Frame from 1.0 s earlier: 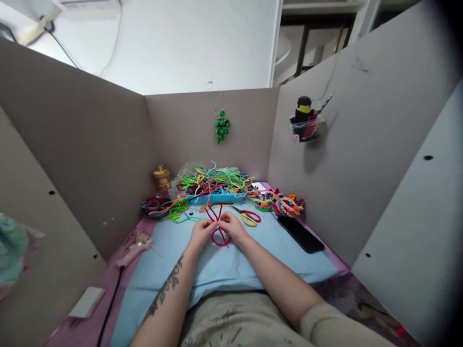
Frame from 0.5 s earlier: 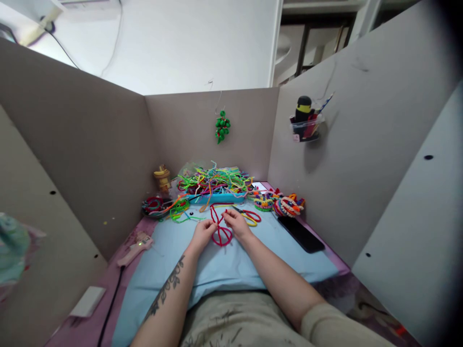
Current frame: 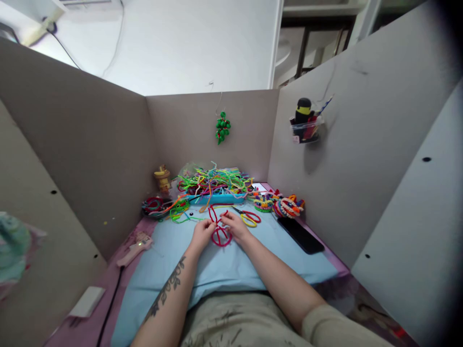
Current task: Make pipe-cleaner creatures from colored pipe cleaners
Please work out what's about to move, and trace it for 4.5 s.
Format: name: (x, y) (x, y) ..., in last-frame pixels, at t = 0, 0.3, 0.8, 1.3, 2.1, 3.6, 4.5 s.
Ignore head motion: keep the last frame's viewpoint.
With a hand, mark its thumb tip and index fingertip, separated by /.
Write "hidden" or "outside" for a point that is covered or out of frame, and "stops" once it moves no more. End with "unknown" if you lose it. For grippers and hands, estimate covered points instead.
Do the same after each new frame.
left hand: (216, 224)/(213, 229) (216, 223)/(214, 229) (219, 226)/(213, 215) (216, 226)/(212, 220) (208, 218)/(207, 215) (208, 216)/(200, 210) (221, 224)/(220, 217)

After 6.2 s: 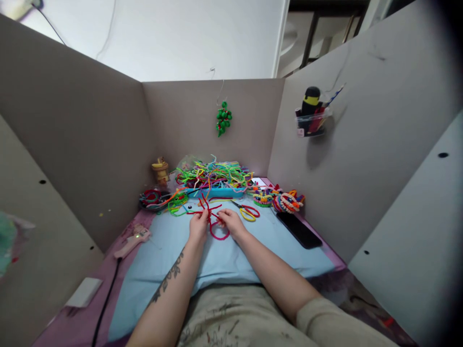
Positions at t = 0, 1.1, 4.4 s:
right hand: (218, 213)/(218, 215) (223, 212)/(222, 204) (145, 216)/(149, 218)

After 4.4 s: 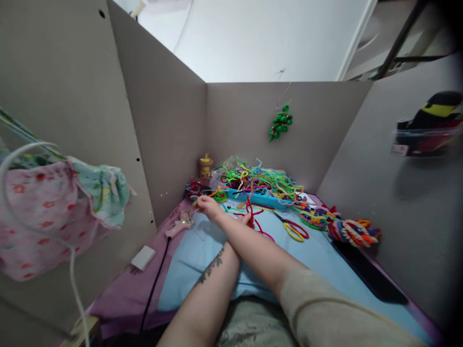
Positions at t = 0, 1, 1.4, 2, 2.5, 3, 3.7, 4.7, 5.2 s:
red pipe-cleaner frame with loop and spokes: hidden hidden (254, 220) (252, 218) (245, 216) (248, 216) (255, 219) (256, 218) (245, 211)
green pipe cleaner: (226, 207) (218, 189) (247, 165) (262, 218) (263, 224) (266, 222) (275, 219) (279, 221) (273, 225)
right hand: (196, 203)/(198, 206) (214, 196)/(215, 198) (256, 177)/(258, 178) (265, 221)/(258, 217) (263, 224)/(261, 226) (260, 226)/(254, 222) (260, 223)/(256, 224) (259, 221)/(255, 218) (255, 226)/(252, 224)

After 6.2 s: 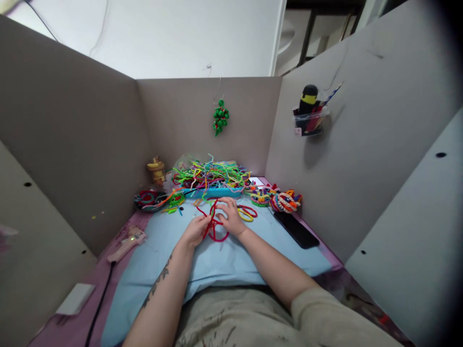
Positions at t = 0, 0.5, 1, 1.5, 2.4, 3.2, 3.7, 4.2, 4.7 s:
green pipe cleaner: (216, 208) (213, 218) (218, 230) (215, 229) (222, 216) (218, 210) (219, 208) (222, 207) (221, 217)
left hand: (212, 217)/(212, 220) (210, 217)/(210, 219) (212, 216)/(212, 217) (210, 212)/(207, 214) (211, 214)/(210, 215) (210, 213)/(208, 214) (207, 211)/(205, 214) (211, 213)/(211, 216) (219, 222)/(218, 224)
right hand: (219, 214)/(215, 209) (214, 217)/(209, 216) (214, 219)/(209, 216) (214, 219)/(210, 217) (217, 214)/(216, 216) (217, 212)/(215, 207) (207, 222)/(210, 226) (215, 209)/(215, 212) (221, 207)/(223, 210)

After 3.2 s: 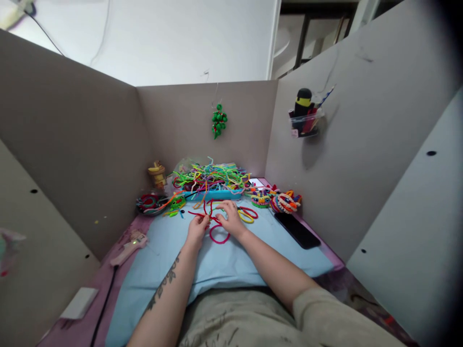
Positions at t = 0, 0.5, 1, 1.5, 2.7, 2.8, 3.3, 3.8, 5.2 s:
red pipe-cleaner frame with loop and spokes: (213, 221) (208, 219) (213, 220) (220, 226) (196, 210) (202, 213) (216, 220) (212, 219) (208, 217)
green pipe cleaner: (218, 212) (219, 210) (223, 209) (222, 219) (198, 246) (206, 247) (204, 252) (217, 252) (222, 247)
left hand: (210, 215)/(209, 217) (207, 214)/(206, 216) (212, 215)/(211, 218) (220, 224)/(219, 226) (196, 210)/(196, 215) (200, 211)/(199, 215) (216, 221)/(214, 223) (211, 217)/(210, 219) (208, 214)/(206, 216)
right hand: (217, 214)/(215, 209) (208, 225)/(211, 228) (216, 211)/(215, 214) (222, 209)/(223, 212) (210, 228)/(205, 226) (216, 215)/(214, 213) (216, 215)/(217, 219) (218, 215)/(218, 217) (211, 219)/(213, 221)

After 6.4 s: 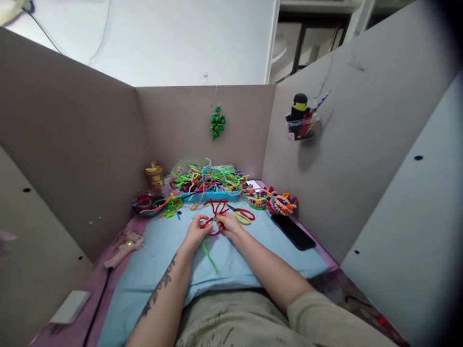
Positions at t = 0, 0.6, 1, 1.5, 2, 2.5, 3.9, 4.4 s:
left hand: (215, 225)/(208, 219) (215, 226)/(211, 216) (209, 218)/(204, 215) (208, 217)/(203, 212) (214, 222)/(212, 226) (208, 217)/(207, 222) (207, 217)/(207, 223) (213, 219)/(213, 224)
right hand: (214, 214)/(219, 217) (217, 212)/(219, 218) (210, 220)/(215, 225) (209, 220)/(213, 225) (215, 215)/(217, 218) (215, 214)/(217, 219) (211, 221)/(213, 225) (218, 211)/(222, 215)

